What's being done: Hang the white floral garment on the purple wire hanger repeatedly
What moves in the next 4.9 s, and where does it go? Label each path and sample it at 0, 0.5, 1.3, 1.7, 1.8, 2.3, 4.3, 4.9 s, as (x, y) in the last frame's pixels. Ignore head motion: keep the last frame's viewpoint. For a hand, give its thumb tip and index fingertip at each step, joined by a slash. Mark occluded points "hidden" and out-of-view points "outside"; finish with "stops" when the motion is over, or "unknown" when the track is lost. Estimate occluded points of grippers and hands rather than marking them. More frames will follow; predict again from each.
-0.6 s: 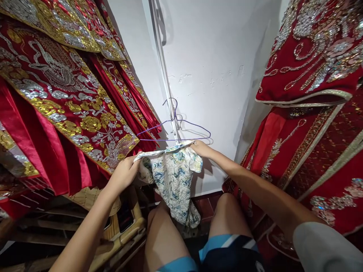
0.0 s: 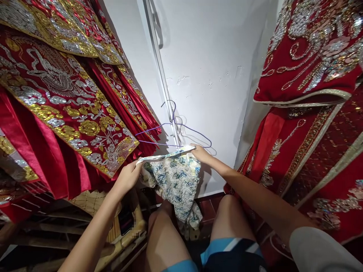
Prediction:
white floral garment: (177, 181) (183, 177) (187, 174) (192, 166) (192, 166) (184, 175) (174, 176) (173, 175)
purple wire hanger: (173, 134) (181, 132) (179, 132) (176, 124) (177, 123) (177, 128) (171, 132) (171, 132)
left hand: (143, 161)/(144, 168) (142, 156)/(144, 156) (152, 142)/(147, 152) (145, 137)/(148, 143) unknown
right hand: (192, 151)/(186, 150) (204, 144)/(209, 149) (218, 140)/(214, 126) (218, 122)/(215, 133) (218, 118)/(210, 130) (223, 125)/(214, 135) (190, 185)/(192, 189) (194, 173)/(194, 185)

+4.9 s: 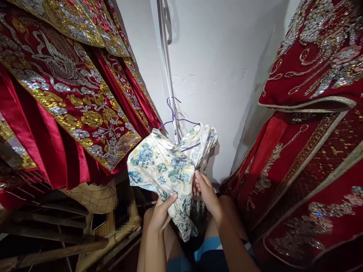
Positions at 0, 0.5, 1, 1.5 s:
white floral garment: (173, 172) (174, 173) (179, 166) (177, 165)
left hand: (175, 193)/(172, 180) (174, 193)/(170, 181) (187, 189)/(185, 181) (189, 186)/(190, 188)
right hand: (194, 171)/(193, 183) (193, 173)/(198, 184) (186, 186)/(188, 194) (185, 153)/(186, 158)

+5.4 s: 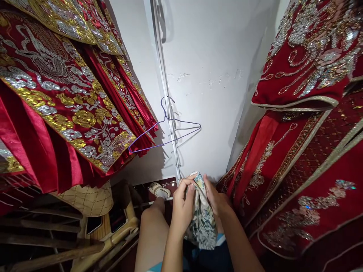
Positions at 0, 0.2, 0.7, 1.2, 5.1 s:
white floral garment: (201, 212) (195, 213) (180, 187) (172, 176) (180, 166)
purple wire hanger: (168, 131) (168, 131) (168, 131) (168, 131) (184, 112)
left hand: (194, 184)/(197, 187) (186, 183)/(185, 177) (160, 194)/(150, 205) (137, 176)/(136, 168) unknown
right hand: (200, 178)/(190, 186) (187, 194)/(184, 193) (187, 142)/(187, 137) (189, 147)/(187, 147) (217, 122)/(219, 127)

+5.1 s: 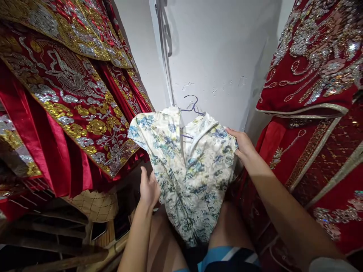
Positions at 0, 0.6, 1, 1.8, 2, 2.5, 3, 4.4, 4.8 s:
white floral garment: (186, 172) (183, 179) (179, 177) (180, 173) (182, 173) (183, 173) (187, 177) (185, 179) (185, 199)
purple wire hanger: (189, 119) (179, 135) stops
right hand: (222, 128)/(224, 133) (224, 144)/(221, 146) (198, 181)/(198, 189) (196, 190)/(198, 197) (191, 194)/(194, 203) (189, 135)/(190, 138) (188, 139)/(189, 143) (196, 180)/(197, 187) (193, 184)/(190, 187)

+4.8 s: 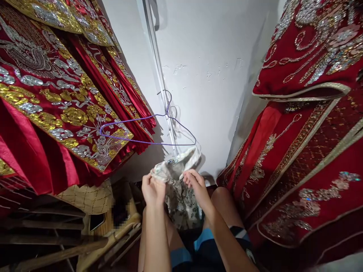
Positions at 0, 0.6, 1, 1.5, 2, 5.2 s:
white floral garment: (179, 189) (199, 190) (192, 192) (179, 180) (177, 182) (131, 193)
left hand: (152, 173)/(155, 168) (186, 200)/(189, 188) (187, 192)/(183, 198) (159, 189)/(148, 200) (146, 186)/(146, 192) unknown
right hand: (187, 175)/(184, 177) (195, 161)/(194, 157) (191, 173)/(193, 169) (177, 140)/(175, 138) (181, 144)/(179, 143) (218, 220)/(187, 180)

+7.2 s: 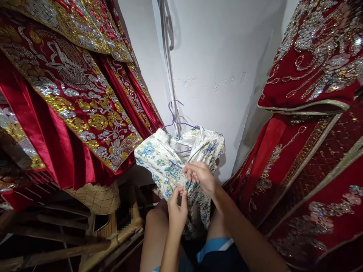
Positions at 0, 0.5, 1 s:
left hand: (188, 192)/(189, 194) (180, 177)/(180, 174) (169, 133)/(171, 136)
right hand: (184, 163)/(183, 173) (181, 138)/(178, 146) (183, 147)/(183, 154)

